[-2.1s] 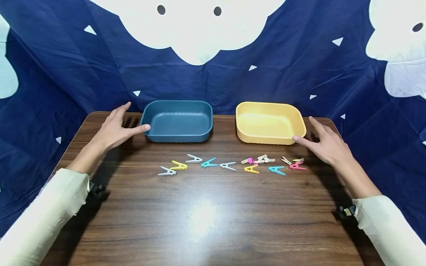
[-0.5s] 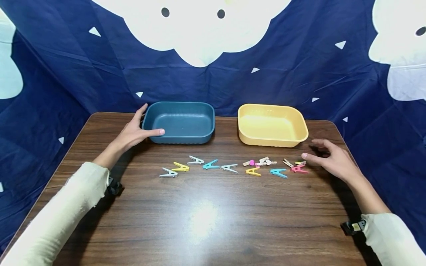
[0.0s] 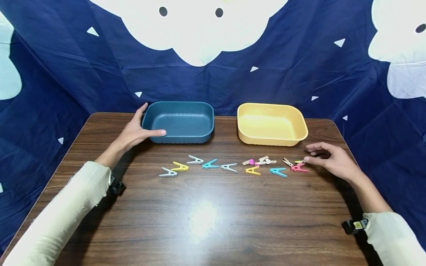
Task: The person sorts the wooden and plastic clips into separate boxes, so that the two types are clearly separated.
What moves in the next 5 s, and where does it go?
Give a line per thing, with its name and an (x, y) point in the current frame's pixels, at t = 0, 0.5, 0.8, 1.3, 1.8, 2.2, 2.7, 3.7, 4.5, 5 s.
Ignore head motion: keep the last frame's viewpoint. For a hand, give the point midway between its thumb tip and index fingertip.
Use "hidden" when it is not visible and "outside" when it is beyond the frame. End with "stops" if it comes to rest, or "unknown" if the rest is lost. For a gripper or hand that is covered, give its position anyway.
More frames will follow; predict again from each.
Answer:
pink plastic clip: (298, 168) (298, 168) (298, 168) (299, 169) (299, 168) (299, 167) (300, 165) (288, 142) (274, 129) (267, 123)
right hand: (301, 154) (302, 165) (301, 166) (299, 166) (301, 166) (301, 165) (301, 163) (289, 141) (276, 129) (268, 124)

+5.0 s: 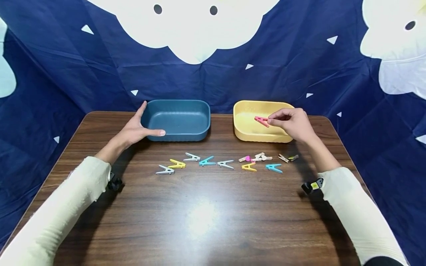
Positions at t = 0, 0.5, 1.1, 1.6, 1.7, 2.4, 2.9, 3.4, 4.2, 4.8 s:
pink plastic clip: (262, 120) (251, 117) (242, 114) (235, 114) (233, 113) (220, 112) (209, 112) (197, 112) (182, 111) (178, 109)
right hand: (263, 121) (253, 117) (243, 113) (236, 113) (235, 112) (221, 110) (209, 111) (198, 111) (182, 109) (178, 107)

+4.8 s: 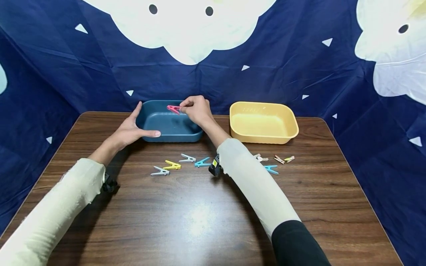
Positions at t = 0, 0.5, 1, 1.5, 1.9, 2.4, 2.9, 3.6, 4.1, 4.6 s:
pink plastic clip: (174, 109) (179, 120) stops
right hand: (174, 108) (174, 109) (176, 110) (177, 115) (179, 118) (183, 123) (191, 129) (198, 142) (209, 147) (220, 151)

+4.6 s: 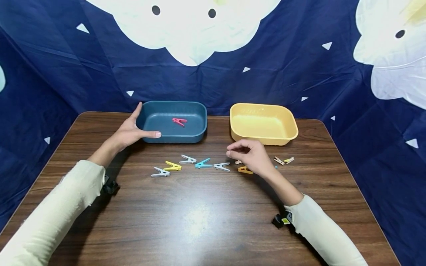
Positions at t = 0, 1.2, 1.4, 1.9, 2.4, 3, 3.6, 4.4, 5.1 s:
bright blue plastic clip: (271, 170) (271, 170) (271, 170) (271, 170) (271, 170) (271, 170) (269, 170) (270, 169) (265, 162)
right hand: (221, 152) (253, 156) (258, 157) (271, 159) (274, 166) (270, 167) (270, 168) (270, 168) (268, 163)

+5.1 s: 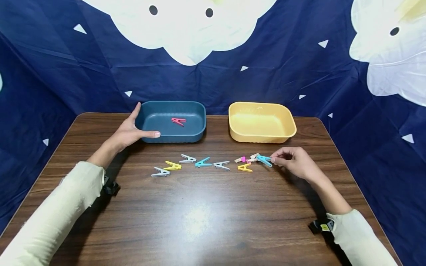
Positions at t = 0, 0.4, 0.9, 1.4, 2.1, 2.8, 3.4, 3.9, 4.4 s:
bright blue plastic clip: (264, 160) (261, 156) (253, 149) (247, 141) (234, 132) (222, 126) (210, 125) (200, 123) (189, 118)
right hand: (267, 161) (263, 156) (255, 149) (249, 142) (236, 132) (225, 126) (212, 125) (201, 123) (191, 118)

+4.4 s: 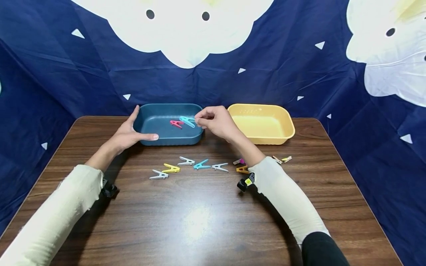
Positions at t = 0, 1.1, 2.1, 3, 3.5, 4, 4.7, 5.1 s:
bright blue plastic clip: (187, 120) (164, 118) (151, 121) (146, 133) stops
right hand: (189, 121) (166, 118) (151, 119) (153, 125) (156, 129) (158, 133) (168, 137) (177, 137)

